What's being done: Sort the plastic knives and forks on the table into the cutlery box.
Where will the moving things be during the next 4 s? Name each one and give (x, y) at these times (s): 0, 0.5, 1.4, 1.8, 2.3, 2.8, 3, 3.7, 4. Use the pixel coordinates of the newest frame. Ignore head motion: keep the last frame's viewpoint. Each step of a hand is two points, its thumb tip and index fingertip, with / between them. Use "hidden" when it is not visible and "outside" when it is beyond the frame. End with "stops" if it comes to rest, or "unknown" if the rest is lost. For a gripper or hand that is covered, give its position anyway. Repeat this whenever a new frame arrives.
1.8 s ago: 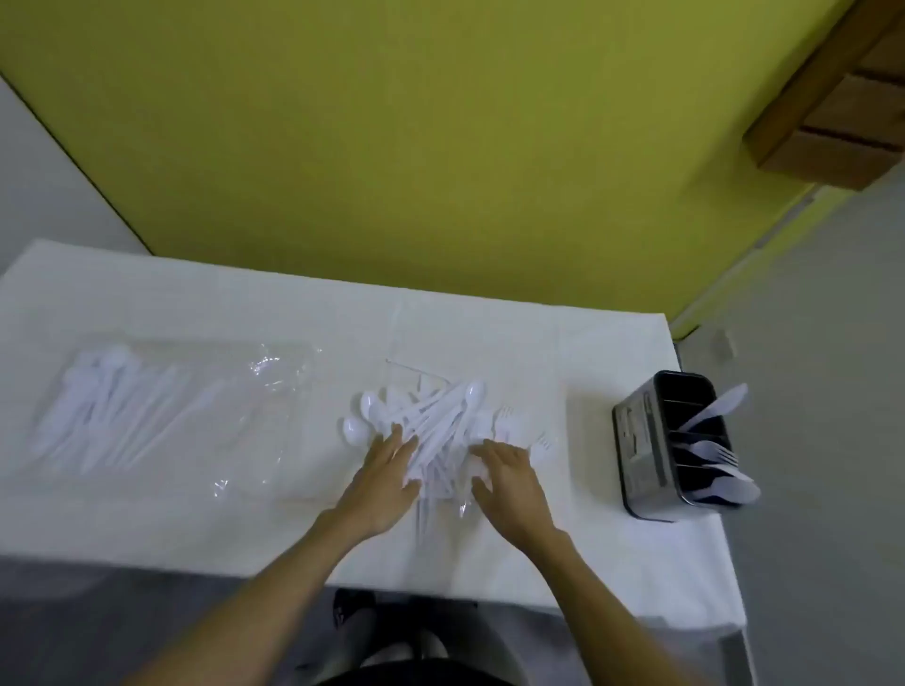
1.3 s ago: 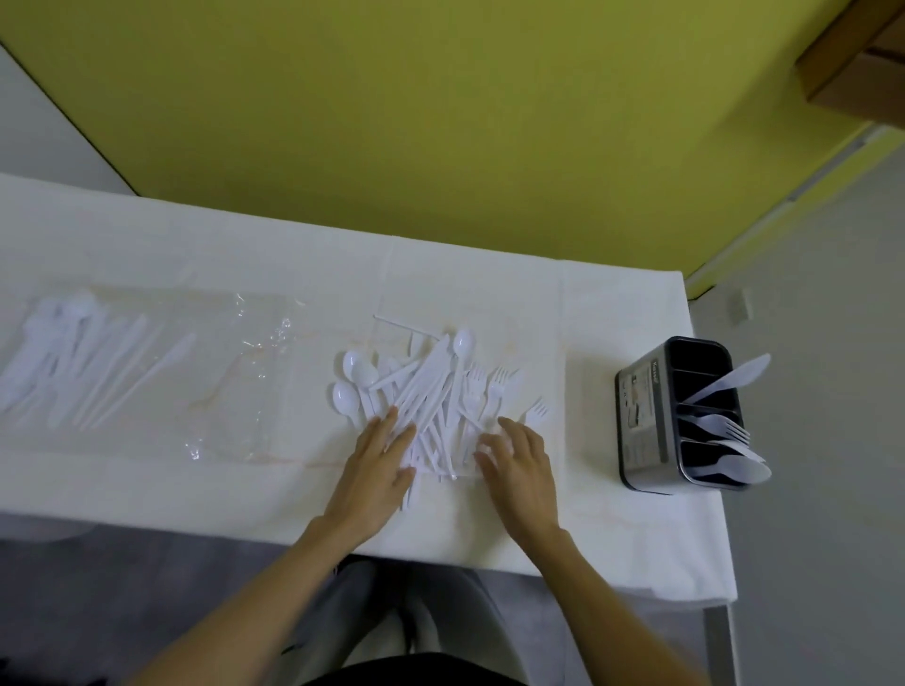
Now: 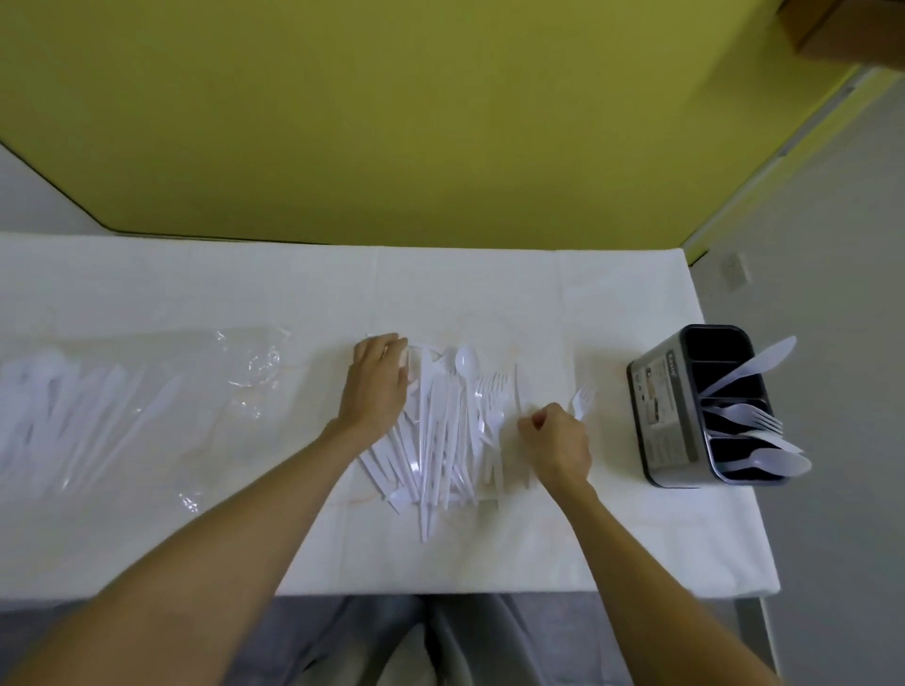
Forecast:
bunch of white plastic knives: hidden hidden (409, 422) (393, 414) (409, 440) (557, 322) (672, 265) (717, 306) (747, 324)
bunch of white plastic knives: hidden hidden (486, 408) (455, 412) (488, 421) (759, 341) (833, 345) (860, 351) (800, 362)
left hand: (402, 365)/(401, 337) (408, 366)/(399, 370) (421, 437)/(408, 440) (394, 445)/(394, 454) (414, 460)/(396, 476) (563, 363)/(562, 371) (692, 316)/(688, 319) (719, 344)/(705, 347) (731, 369)/(724, 359)
right hand: (531, 421)/(534, 430) (480, 422)/(475, 408) (483, 436)/(495, 444) (429, 453)/(445, 451) (466, 437)/(470, 442) (708, 343)/(703, 348) (791, 342)/(791, 355) (819, 355)/(809, 354) (767, 379)/(784, 407)

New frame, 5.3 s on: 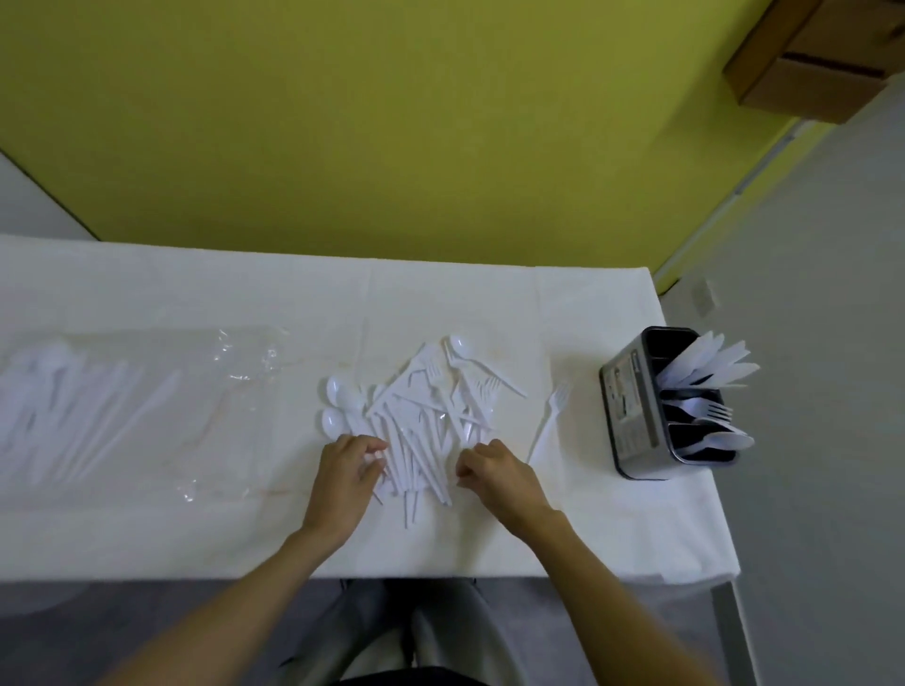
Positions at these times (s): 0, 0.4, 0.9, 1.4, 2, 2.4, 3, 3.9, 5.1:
bunch of white plastic knives: hidden hidden hidden hidden (394, 423) (403, 416) (423, 419) (434, 420) (442, 362)
bunch of white plastic knives: hidden hidden (457, 403) (439, 394) (463, 414) (455, 413) (467, 427) (486, 420) (526, 368)
left hand: (376, 465)/(387, 449) (411, 460)/(421, 434) (408, 448)/(414, 426) (395, 437)/(395, 430) (392, 442)/(386, 455) (409, 429)/(390, 421) (424, 443)/(410, 444) (439, 448)/(423, 449) (453, 388)/(434, 404)
right hand: (463, 473)/(464, 467) (520, 459)/(516, 460) (487, 437)/(490, 437) (442, 422)/(456, 413) (459, 418)/(469, 427) (441, 433)/(464, 423) (463, 444)/(480, 452) (475, 446)/(479, 440) (495, 384)/(507, 399)

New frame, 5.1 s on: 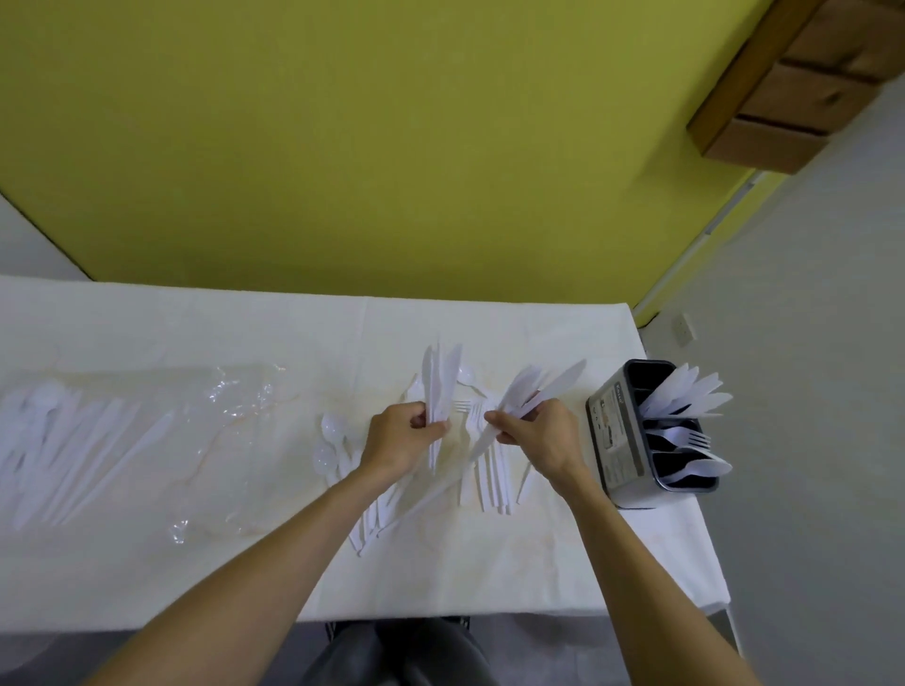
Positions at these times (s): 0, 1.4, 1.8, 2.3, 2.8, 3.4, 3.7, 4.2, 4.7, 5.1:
bunch of white plastic knives: (438, 395) (669, 388) (667, 388) hidden hidden hidden hidden hidden hidden hidden
bunch of white plastic knives: (519, 400) (711, 387) (696, 389) hidden hidden hidden hidden hidden hidden hidden
white plastic knife: hidden hidden hidden hidden hidden hidden hidden hidden (403, 434) (542, 351)
bunch of white plastic knives: hidden hidden hidden hidden (431, 468) (431, 468) (435, 448) (458, 460) (458, 462) (695, 365)
left hand: (448, 420)/(431, 436) (649, 409)/(656, 380) (618, 408)/(630, 377) (476, 407)/(483, 388) (412, 504)/(403, 510) (423, 489)/(399, 508) (392, 465)/(376, 464) (396, 465)/(382, 473) (402, 469)/(395, 478) (541, 382)/(540, 365)
right hand: (489, 415)/(501, 430) (675, 412)/(686, 401) (695, 389)/(698, 381) (656, 362)/(680, 347) (468, 468)/(462, 460) (449, 466)/(456, 480) (413, 465)/(449, 489) (461, 463)/(472, 470) (461, 490)/(470, 497) (654, 383)/(655, 384)

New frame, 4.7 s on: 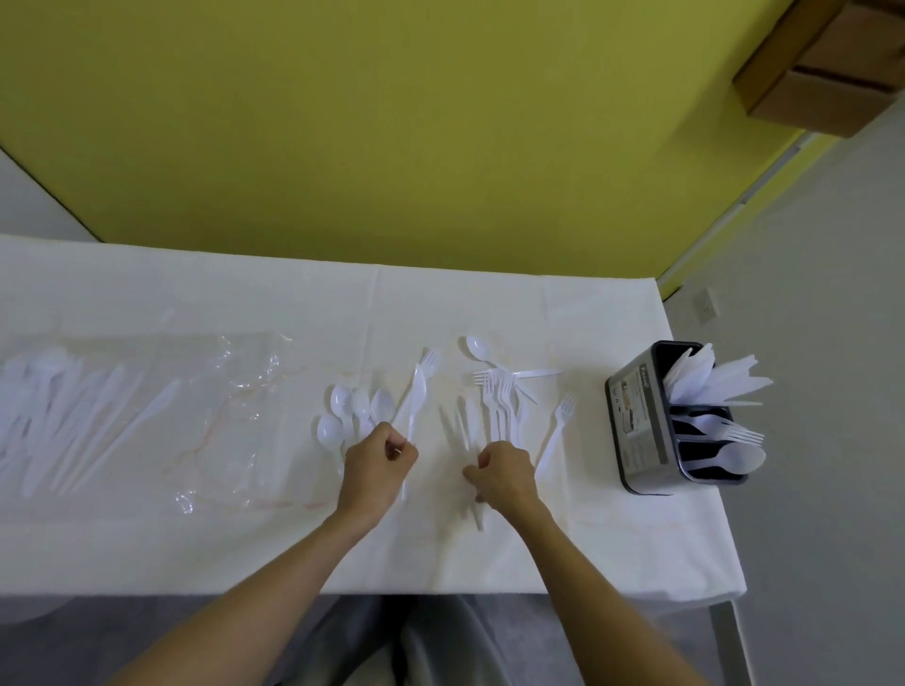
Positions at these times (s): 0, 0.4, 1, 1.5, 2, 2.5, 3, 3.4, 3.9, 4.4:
white plastic knife: (413, 413) (565, 331) (692, 371) hidden hidden hidden hidden hidden hidden hidden
bunch of white plastic knives: (471, 446) (742, 355) (795, 372) hidden hidden hidden hidden hidden hidden hidden
bunch of white plastic spoons: (352, 421) (352, 421) (352, 421) (352, 421) (352, 421) (358, 433) (397, 413) (390, 417) (384, 420) (377, 408)
left hand: (411, 449)/(404, 458) (562, 365)/(562, 347) (671, 390)/(683, 376) (647, 393)/(661, 373) (570, 383)/(583, 372) (381, 489)/(356, 443) (400, 458)/(391, 415) (385, 463)/(368, 416) (375, 479)/(361, 458) (388, 451)/(392, 423)
right hand: (472, 471)/(480, 479) (686, 369)/(687, 371) (730, 376)/(732, 386) (749, 342)/(777, 326) (673, 367)/(669, 337) (410, 442)/(396, 400) (462, 454)/(457, 425) (446, 462)/(450, 439) (421, 468)/(434, 462) (436, 449)/(440, 459)

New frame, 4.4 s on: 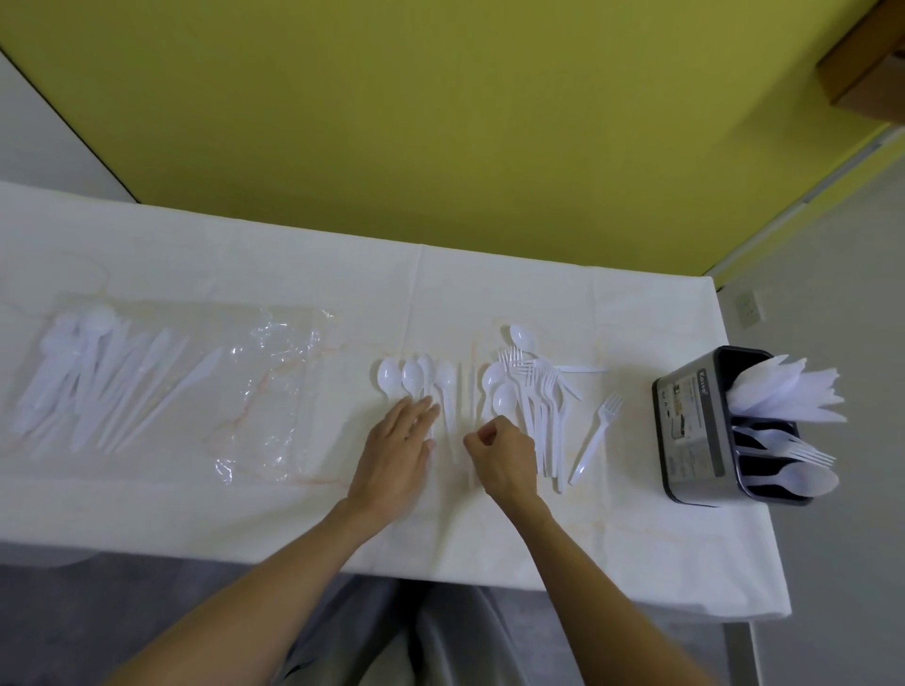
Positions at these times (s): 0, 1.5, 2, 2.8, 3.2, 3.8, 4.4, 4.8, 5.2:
white plastic fork: (595, 437) (595, 437) (595, 437) (595, 437) (609, 423) (562, 420) hidden hidden hidden
white plastic knife: (474, 409) (598, 421) (614, 412) (771, 388) hidden hidden hidden hidden hidden
bunch of white plastic forks: hidden (519, 384) (506, 396) (515, 397) (515, 397) (512, 397) (500, 405) stops
bunch of white plastic forks: hidden hidden hidden hidden hidden hidden (566, 385) (576, 416) (547, 435)
left hand: (428, 438)/(431, 409) (543, 466)/(561, 430) (520, 472)/(528, 437) (538, 454)/(530, 436) (510, 455)/(507, 442) (527, 427)/(506, 437) (499, 447)/(492, 454) (494, 421)/(486, 415) (487, 437)/(480, 425)
right hand: (475, 440)/(479, 450) (589, 444)/(595, 432) (599, 430)/(604, 432) (770, 390)/(764, 394) (597, 426)/(610, 438) (552, 435)/(565, 445) (585, 374)/(582, 371) (568, 437)/(581, 438) (533, 450)/(558, 464)

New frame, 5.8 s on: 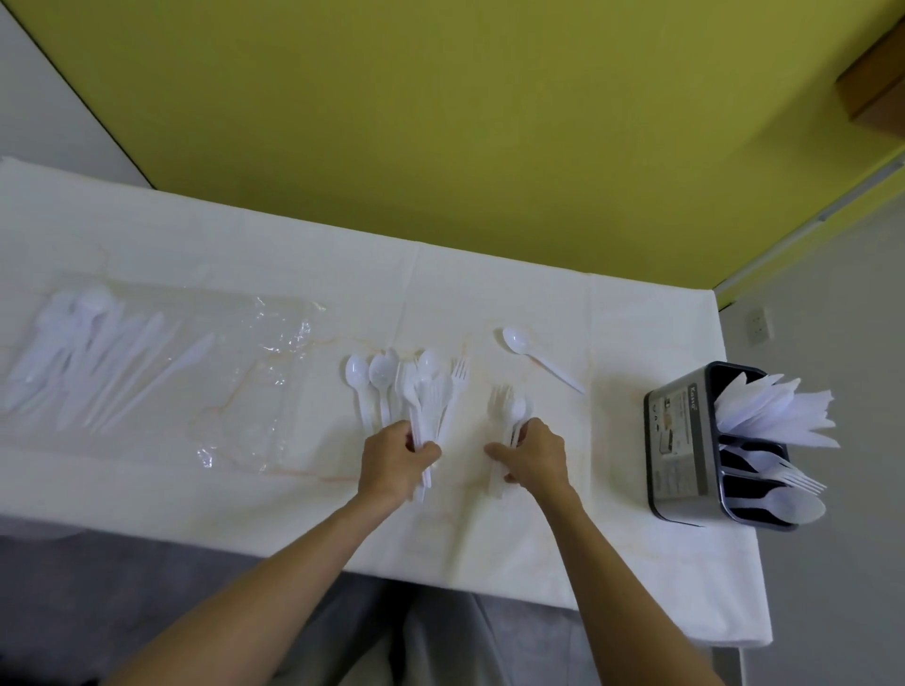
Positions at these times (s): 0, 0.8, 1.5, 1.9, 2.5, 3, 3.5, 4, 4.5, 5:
bunch of white plastic forks: (420, 421) (379, 406) (598, 395) (749, 408) (753, 441) (758, 451) (762, 460) stops
bunch of white plastic forks: (508, 430) (464, 405) (774, 458) (839, 448) (795, 454) (788, 461) (781, 469) stops
bunch of white plastic spoons: (379, 388) (379, 388) (379, 388) (379, 388) (379, 388) (379, 388) (393, 389) (390, 393) (376, 403) (409, 404)
white plastic spoon: (534, 356) (534, 356) (534, 356) (534, 356) (534, 356) (534, 356) (530, 352) (447, 418) hidden hidden
bunch of white plastic spoons: hidden hidden hidden hidden hidden hidden hidden hidden (423, 381) (491, 397)
left hand: (432, 448)/(415, 458) (388, 433)/(371, 446) (608, 430)/(606, 423) (766, 438)/(750, 446) (741, 475)/(744, 438) (668, 454)/(677, 414) (435, 422)/(432, 404) (393, 404)/(369, 388) (374, 405)/(362, 401) (408, 415)/(399, 415)
right hand: (490, 447)/(514, 446) (450, 420)/(459, 430) (719, 449)/(719, 459) (802, 458)/(814, 489) (772, 477)/(788, 458) (822, 443)/(822, 423) (551, 380)/(548, 352) (446, 436)/(455, 443) (417, 405)/(436, 406) (470, 435)/(478, 433)

